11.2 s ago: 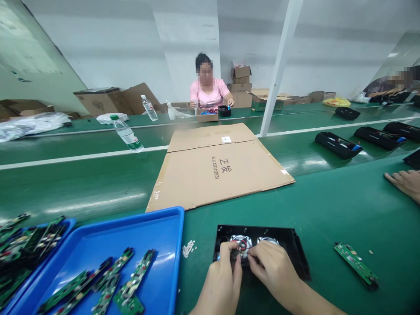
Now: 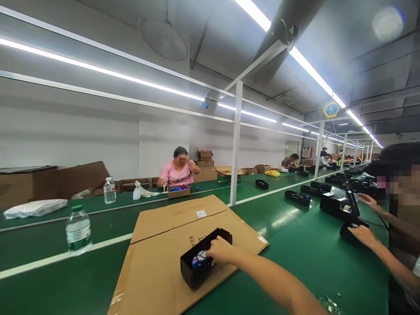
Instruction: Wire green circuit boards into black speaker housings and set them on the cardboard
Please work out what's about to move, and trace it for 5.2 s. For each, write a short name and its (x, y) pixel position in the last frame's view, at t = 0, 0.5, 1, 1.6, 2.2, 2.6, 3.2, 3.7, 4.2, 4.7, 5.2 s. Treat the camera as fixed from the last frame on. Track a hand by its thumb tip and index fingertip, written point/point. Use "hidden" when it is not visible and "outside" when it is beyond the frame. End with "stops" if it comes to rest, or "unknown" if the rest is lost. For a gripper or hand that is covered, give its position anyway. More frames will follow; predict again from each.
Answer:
black speaker housing: (205, 256) (226, 283) outside outside stops

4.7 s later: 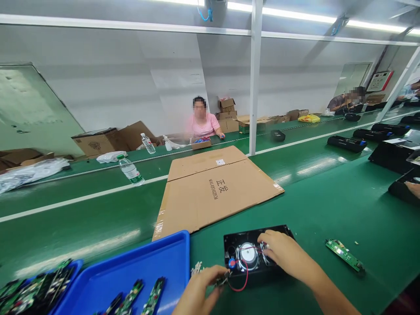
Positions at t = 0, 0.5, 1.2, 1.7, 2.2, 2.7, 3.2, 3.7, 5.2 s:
green circuit board: (220, 279) (250, 266) (243, 247) (239, 247) (240, 251) (244, 253) (241, 250) stops
left hand: (221, 291)/(233, 281) (260, 268)/(251, 259) (247, 246)/(242, 240) (245, 244)/(238, 244) (244, 253)/(242, 247) (243, 258)/(249, 251) (244, 251)/(246, 248) (238, 261)/(243, 252) (243, 249)/(240, 246)
right hand: (270, 248)/(260, 247) (275, 238)/(270, 243) (265, 249)/(260, 252) (254, 253)/(253, 255) (255, 252)/(256, 259) (253, 252)/(253, 260) (252, 249)/(251, 256) (257, 247)/(252, 249) (253, 250)/(253, 258)

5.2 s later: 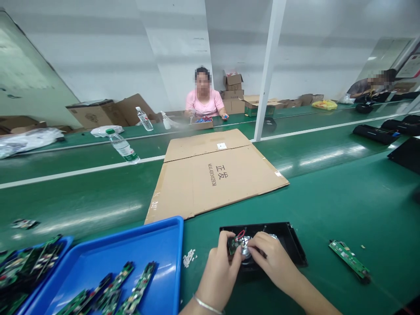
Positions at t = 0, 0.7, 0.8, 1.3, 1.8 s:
green circuit board: (233, 246) (234, 245) (235, 247) (241, 248) (245, 248)
left hand: (239, 246)/(236, 240) (238, 246)/(237, 240) (239, 248)/(240, 243) (239, 252)/(246, 248) (239, 250)/(246, 249)
right hand: (250, 246)/(248, 255) (251, 246)/(250, 257) (251, 244)/(250, 255) (251, 247)/(250, 257) (253, 247)/(243, 237)

